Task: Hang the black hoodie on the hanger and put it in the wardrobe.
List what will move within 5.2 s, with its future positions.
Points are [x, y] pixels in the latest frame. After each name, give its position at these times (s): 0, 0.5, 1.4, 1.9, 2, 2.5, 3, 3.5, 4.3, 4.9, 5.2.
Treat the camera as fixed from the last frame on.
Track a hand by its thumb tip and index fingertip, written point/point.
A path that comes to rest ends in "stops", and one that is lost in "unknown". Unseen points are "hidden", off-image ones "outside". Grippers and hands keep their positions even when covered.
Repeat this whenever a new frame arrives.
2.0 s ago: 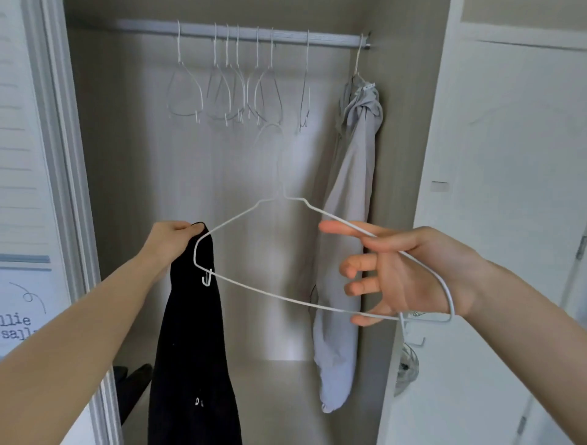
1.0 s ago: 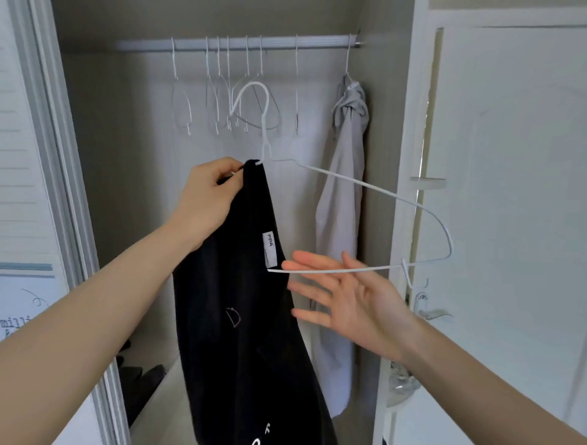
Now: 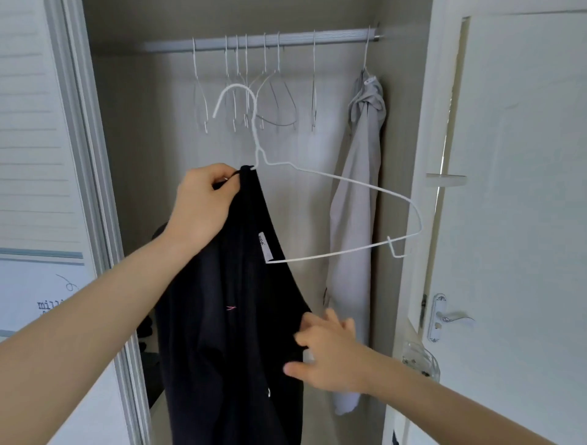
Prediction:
black sweatshirt: [234, 330] [233, 339] [279, 329] [245, 322] [242, 319] [267, 293] [305, 297] [313, 267] [321, 181] [332, 179] [329, 192]
white wire hanger: [263, 165] [242, 203] [287, 170] [253, 171] [247, 170] [232, 133] [278, 164] [301, 108] [328, 48] [327, 75] [321, 78]
left hand: [240, 174]/[245, 185] [213, 205]/[218, 203] [200, 194]/[207, 206] [162, 189]/[174, 196] [158, 189]/[170, 198] [200, 216]/[199, 188] [334, 256]/[323, 198] [296, 235]/[304, 223] [304, 182]/[309, 174] [324, 193]/[331, 168] [322, 199]/[323, 184]
right hand: [283, 365]/[298, 360] [342, 254]/[352, 272] [358, 184]/[365, 199] [332, 211]/[331, 228] [332, 211]/[329, 231] [321, 161]/[316, 182] [316, 183]/[320, 187] [326, 124]/[332, 133] [337, 49]/[347, 51] [340, 77]/[346, 78] [339, 100]/[339, 94]

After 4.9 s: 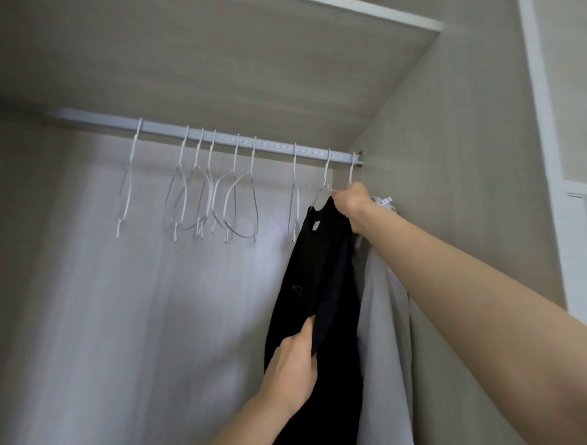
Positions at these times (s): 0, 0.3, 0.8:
black sweatshirt: [321, 326] [323, 354] outside
white wire hanger: [325, 187] [330, 189] [342, 175]
left hand: [310, 351]/[323, 311] [314, 368]/[314, 338] outside
right hand: [334, 193]/[337, 196] [339, 219]/[338, 212] [326, 390]/[319, 332]

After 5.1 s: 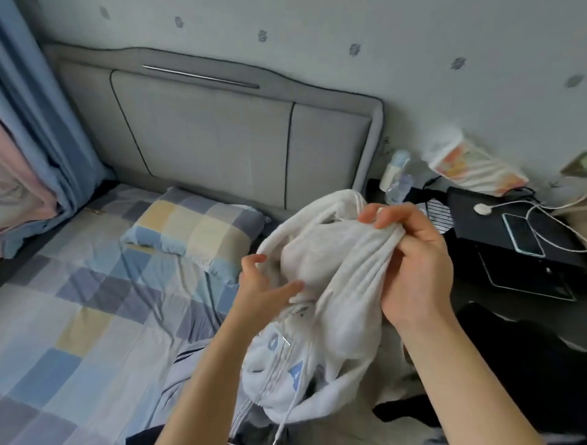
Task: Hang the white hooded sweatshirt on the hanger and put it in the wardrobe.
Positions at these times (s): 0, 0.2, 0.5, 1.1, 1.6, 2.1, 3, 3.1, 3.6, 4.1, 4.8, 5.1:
white hoodie with blue lettering: [316, 312] [370, 322] [537, 422] outside hidden hidden outside hidden hidden hidden hidden hidden
left hand: [302, 280]/[269, 260] [314, 295]/[270, 271] [377, 306]/[379, 307] unknown
right hand: [378, 245]/[381, 233] [500, 254]/[543, 249] unknown

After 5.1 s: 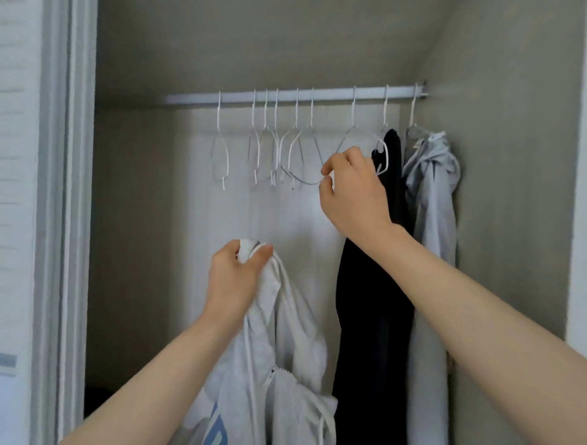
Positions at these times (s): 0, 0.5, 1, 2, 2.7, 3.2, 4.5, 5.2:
white hoodie with blue lettering: [271, 358] [284, 320] [264, 321] outside outside outside outside outside
white wire hanger: [354, 136] [353, 134] [350, 137] [378, 333] outside outside outside outside
left hand: [268, 244]/[263, 258] [278, 247]/[275, 257] [258, 256]/[254, 266] [273, 366]/[264, 383] outside outside outside outside
right hand: [331, 173]/[330, 169] [360, 125]/[362, 103] [357, 131]/[354, 136] [396, 378]/[398, 403] outside outside outside outside

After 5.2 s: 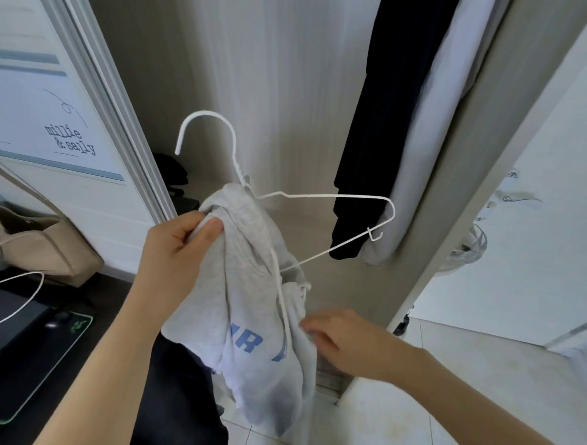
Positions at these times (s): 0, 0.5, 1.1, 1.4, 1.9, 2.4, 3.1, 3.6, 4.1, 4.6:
white hoodie with blue lettering: [248, 312] [236, 324] [267, 336] [270, 328] [279, 333] [287, 336] [277, 338] [299, 325] [330, 311] [284, 309]
white wire hanger: [249, 193] [217, 207] [234, 242] [234, 236] [286, 232] [274, 221] [264, 215] [333, 190] [340, 163] [289, 157]
left hand: [217, 217]/[222, 238] [186, 236]/[192, 262] [210, 269]/[177, 292] [204, 266]/[187, 285] [247, 257]/[228, 282] [234, 241]/[215, 264] [218, 223]/[196, 247] [173, 234]/[175, 248] [245, 221]/[237, 241] [214, 185]/[198, 205]
right hand: [313, 329]/[303, 330] [303, 339]/[312, 332] [400, 284]/[375, 286] [421, 281]/[382, 283] [312, 236]/[309, 196] [348, 218]/[347, 216] [325, 239]/[326, 245] [374, 208]/[376, 226] [385, 181]/[394, 196] [415, 211]/[420, 199]

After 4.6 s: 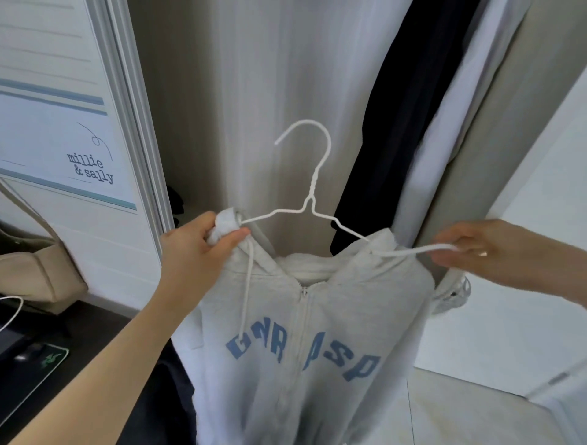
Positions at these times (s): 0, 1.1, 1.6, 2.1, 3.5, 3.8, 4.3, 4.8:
white hoodie with blue lettering: [303, 344] [291, 263] [323, 151] [351, 123] [393, 44] [387, 68] [356, 117] [356, 117]
white wire hanger: [310, 204] [275, 51] outside outside outside outside outside hidden
left hand: [245, 225]/[221, 241] [236, 135]/[236, 108] outside [333, 70]/outside [377, 54]/outside [364, 87]/[382, 22] [315, 155]/[328, 124] [209, 248]/[218, 227]
right hand: [422, 259]/[424, 249] [371, 116]/[365, 128] outside outside outside outside [360, 56]/[364, 19] [238, 215]/[232, 194]

